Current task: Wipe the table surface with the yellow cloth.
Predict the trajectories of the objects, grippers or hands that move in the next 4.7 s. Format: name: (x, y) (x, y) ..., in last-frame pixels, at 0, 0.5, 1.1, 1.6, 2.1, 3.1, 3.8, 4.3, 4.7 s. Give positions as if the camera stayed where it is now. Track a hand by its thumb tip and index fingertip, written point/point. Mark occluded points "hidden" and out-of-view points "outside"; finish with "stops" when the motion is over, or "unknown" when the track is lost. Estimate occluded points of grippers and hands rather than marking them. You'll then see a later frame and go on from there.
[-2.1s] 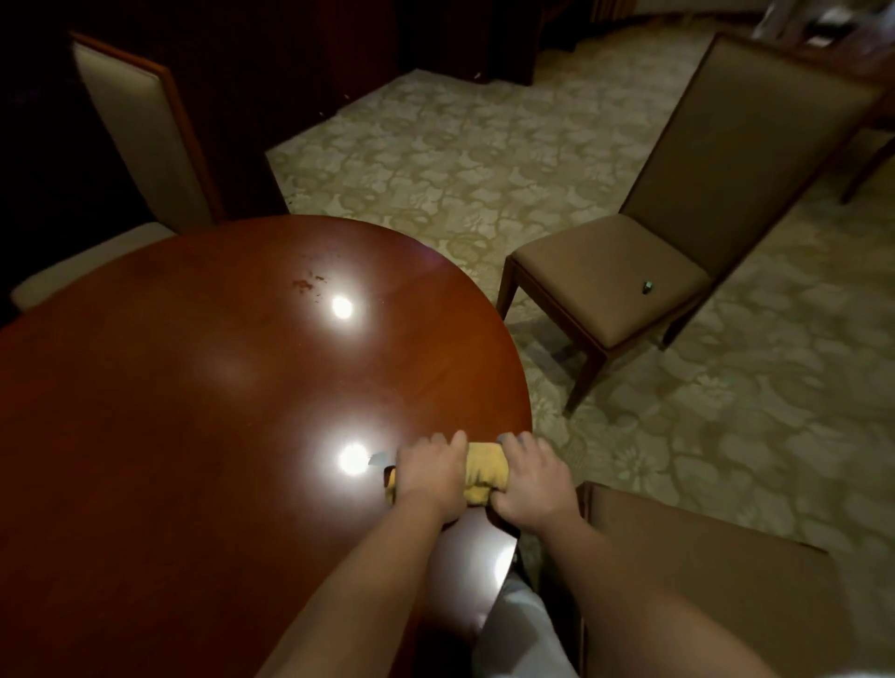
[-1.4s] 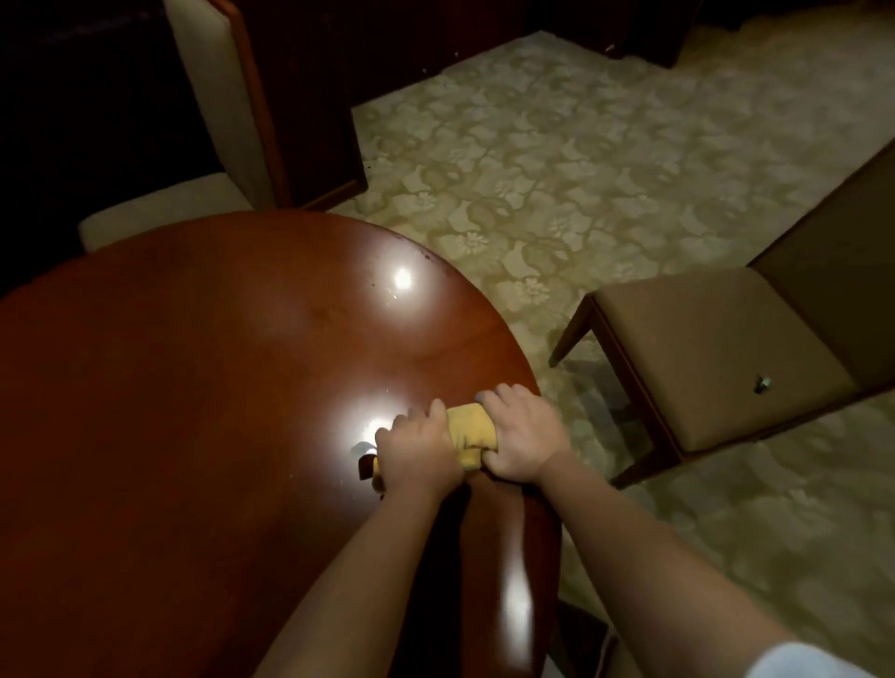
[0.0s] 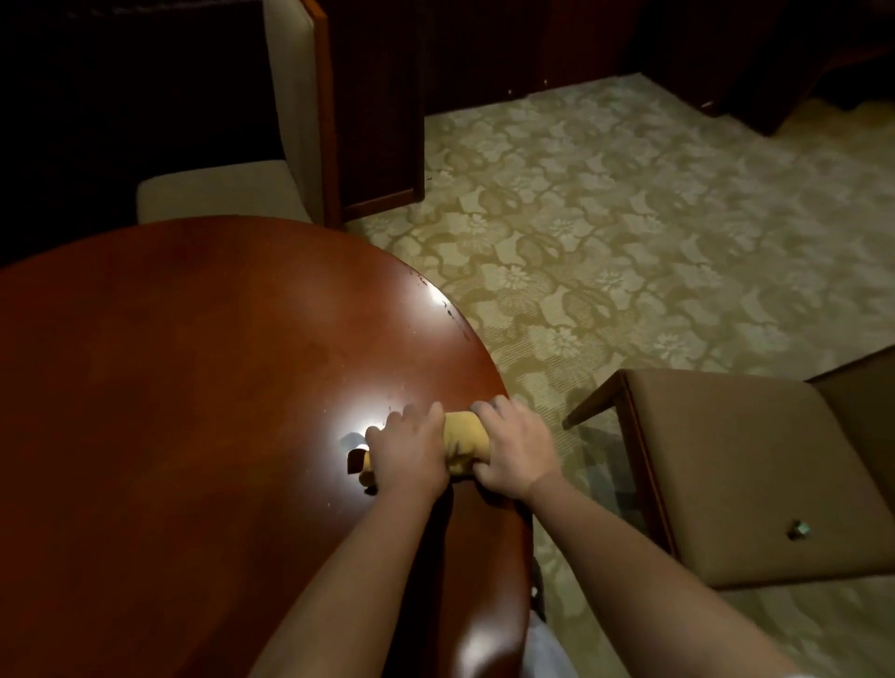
yellow cloth: (456, 443) (425, 325) (443, 399) (423, 358) (374, 284) (357, 275) (344, 263) (424, 320) (385, 289)
left hand: (435, 455)/(433, 419) (416, 336)/(404, 314) (429, 417)/(419, 380) (410, 370)/(398, 346) (373, 297)/(352, 277) (357, 286)/(333, 270) (340, 274)/(322, 257) (417, 338)/(402, 319) (381, 303)/(361, 288)
right hand: (474, 469)/(475, 416) (448, 340)/(441, 309) (468, 423)/(466, 382) (451, 381)/(444, 342) (397, 290)/(383, 262) (383, 282)/(368, 257) (362, 265)/(343, 240) (447, 327)/(426, 300) (412, 296)/(396, 273)

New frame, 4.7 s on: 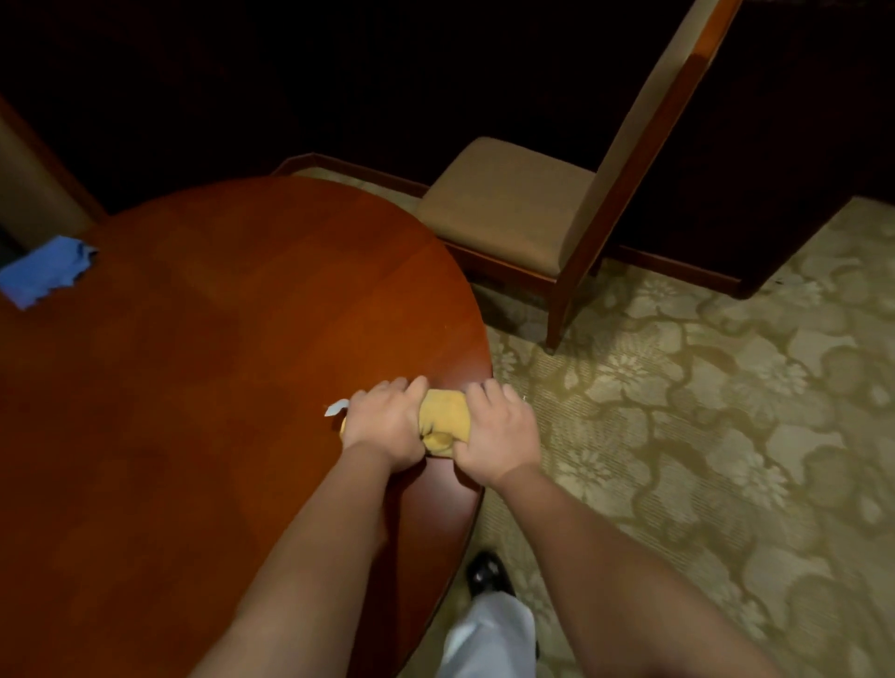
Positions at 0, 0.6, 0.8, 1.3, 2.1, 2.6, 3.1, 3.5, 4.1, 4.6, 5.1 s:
yellow cloth: (439, 421) (430, 275) (428, 271) (446, 317) (369, 223) (366, 222) (426, 263) (376, 225) (313, 193) (265, 188) (298, 181)
left hand: (421, 430)/(422, 397) (419, 285)/(409, 261) (417, 282)/(408, 258) (438, 335)/(422, 310) (362, 235)/(342, 218) (363, 237)/(341, 220) (423, 279)/(400, 265) (368, 233)/(347, 220) (319, 192)/(288, 192) (266, 194)/(244, 188) (312, 194)/(272, 192)
right hand: (454, 455)/(468, 414) (445, 285)/(448, 263) (441, 277)/(443, 250) (465, 320)/(450, 288) (382, 223)/(374, 203) (379, 217)/(365, 197) (441, 260)/(421, 240) (389, 225)/(377, 204) (321, 190)/(304, 172) (282, 189)/(264, 173) (304, 161)/(278, 166)

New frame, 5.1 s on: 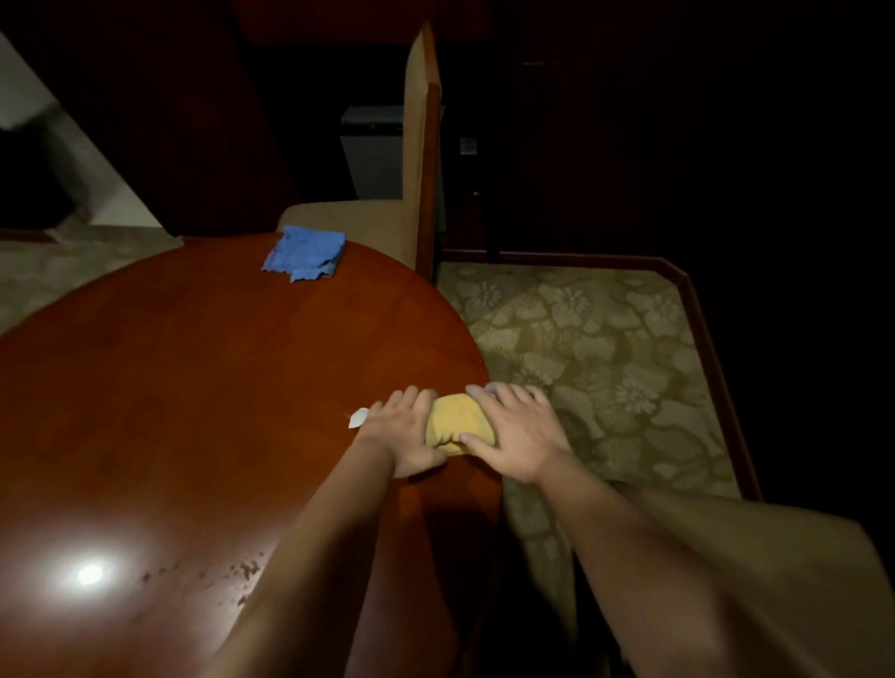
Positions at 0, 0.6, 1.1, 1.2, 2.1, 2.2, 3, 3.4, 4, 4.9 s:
yellow cloth: (454, 422) (450, 431) (438, 332) (432, 312) (450, 406) (448, 422) (376, 274) (362, 264) (435, 339) (353, 265)
left hand: (448, 447)/(437, 393) (426, 406)/(421, 421) (415, 310)/(408, 327) (410, 293)/(403, 309) (431, 388)/(420, 404) (431, 400)/(421, 417) (353, 261)/(351, 276) (341, 256)/(338, 274) (412, 329)/(407, 349) (329, 265)/(332, 280)
right hand: (461, 430)/(467, 382) (463, 398)/(475, 411) (444, 300)/(452, 313) (435, 281)/(442, 294) (452, 380)/(467, 388) (453, 395)/(468, 402) (373, 251)/(383, 256) (356, 242)/(366, 247) (428, 314)/(439, 317) (334, 245)/(342, 249)

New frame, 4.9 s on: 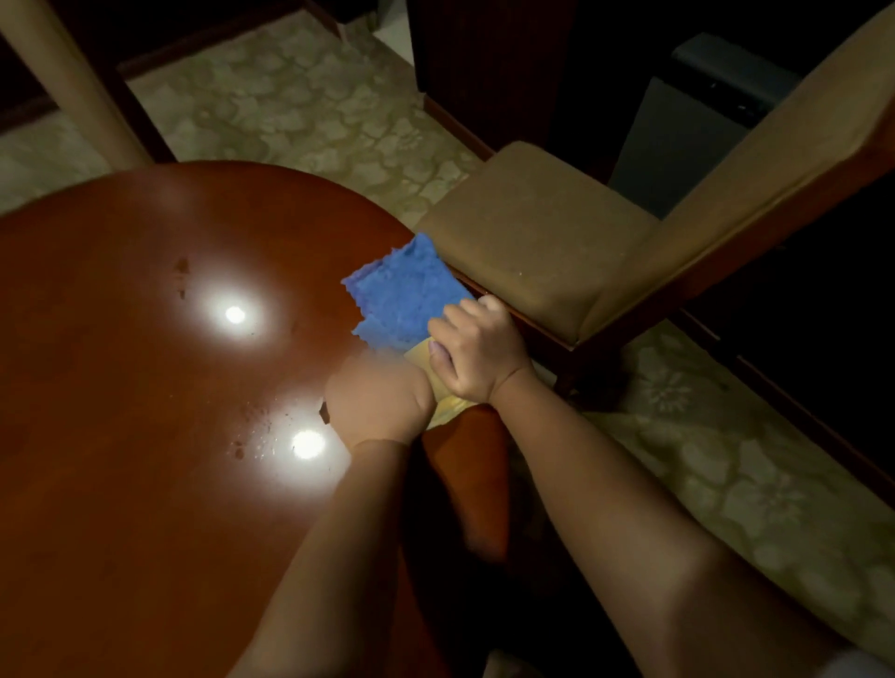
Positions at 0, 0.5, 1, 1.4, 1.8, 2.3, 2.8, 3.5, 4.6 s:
yellow cloth: (435, 383) (429, 395) (348, 586) outside (223, 502) (190, 358) (161, 508) outside outside
left hand: (398, 365)/(389, 383) (396, 368)/(384, 387) (312, 565)/(305, 578) (199, 657)/(216, 632) (177, 491)/(177, 515) (142, 341)/(147, 360) (107, 494)/(111, 510) outside outside
right hand: (430, 337)/(445, 340) (431, 353)/(450, 358) (352, 544)/(383, 537) (244, 629)/(283, 619) (211, 458)/(243, 450) (178, 318)/(210, 323) (157, 465)/(196, 460) outside outside

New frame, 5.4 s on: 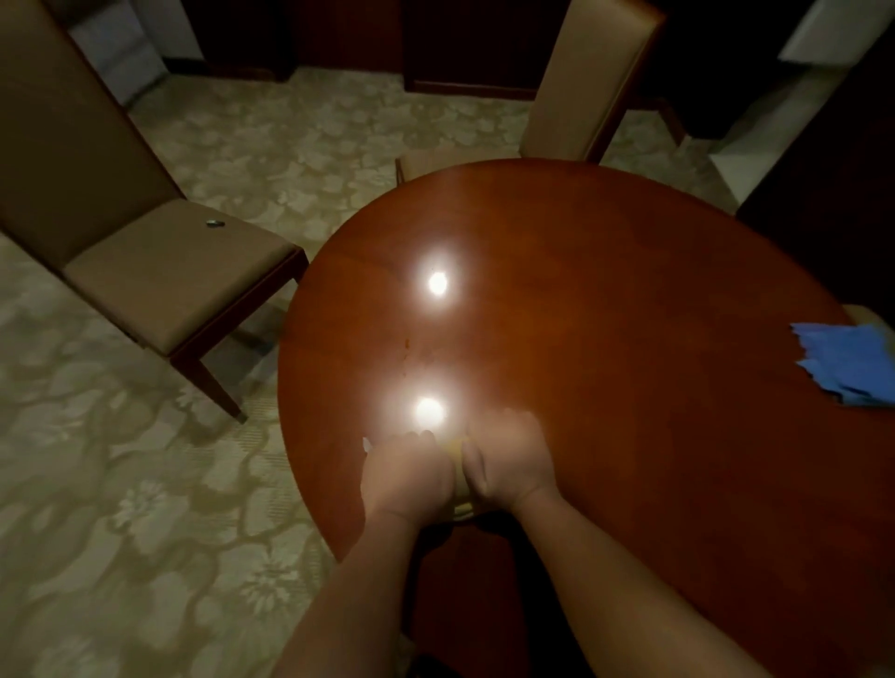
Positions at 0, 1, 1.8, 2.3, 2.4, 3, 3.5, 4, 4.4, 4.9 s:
yellow cloth: (459, 478) (459, 301) (478, 385) (514, 507) (519, 531) (529, 509) (537, 416) (548, 332) (551, 275) (559, 232)
left hand: (437, 451)/(422, 468) (439, 281)/(428, 294) (457, 363)/(441, 382) (497, 480)/(473, 493) (503, 503)/(477, 516) (518, 476)/(497, 479) (529, 385)/(510, 390) (539, 302)/(523, 310) (544, 247)/(529, 256) (552, 202)/(538, 212)
right hand: (465, 437)/(482, 442) (462, 273)/(474, 279) (479, 352)/(493, 358) (523, 475)/(539, 480) (530, 497)/(546, 504) (545, 478)/(560, 489) (554, 387)/(565, 401) (564, 306)/(571, 319) (569, 249)/(573, 264) (577, 205)/(580, 223)

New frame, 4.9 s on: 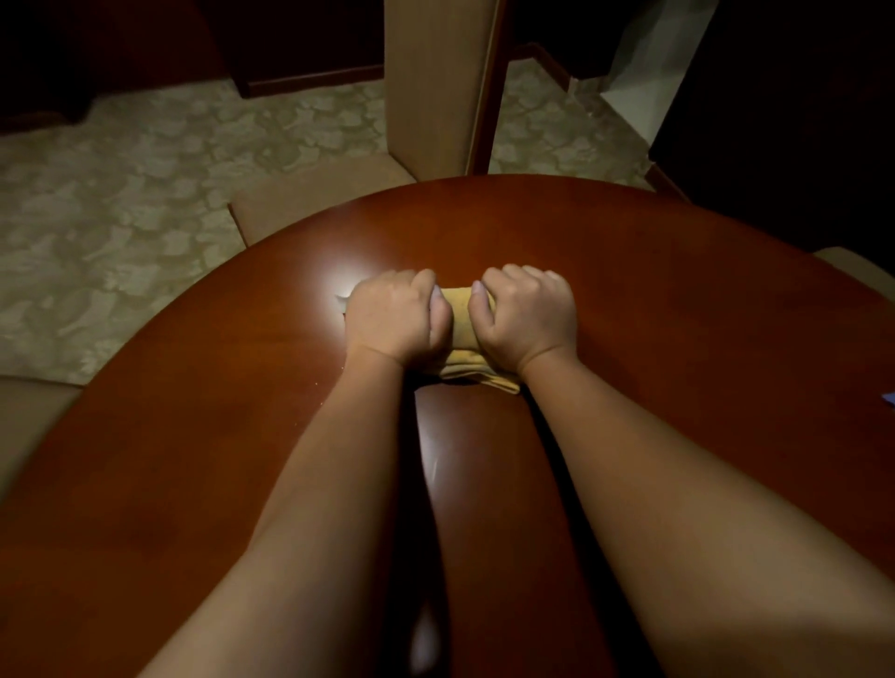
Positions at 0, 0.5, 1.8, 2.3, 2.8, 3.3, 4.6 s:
yellow cloth: (461, 333) (504, 473) (538, 442) (413, 315) (284, 501) outside (264, 499)
left hand: (433, 288)/(417, 303) (469, 434)/(444, 449) (541, 384)/(515, 387) (397, 267)/(380, 282) (247, 460)/(234, 472) outside (211, 462)/(204, 477)
right hand: (479, 282)/(493, 303) (521, 420)/(537, 433) (586, 415)/(588, 436) (439, 276)/(461, 305) (306, 444)/(338, 463) outside (275, 441)/(311, 447)

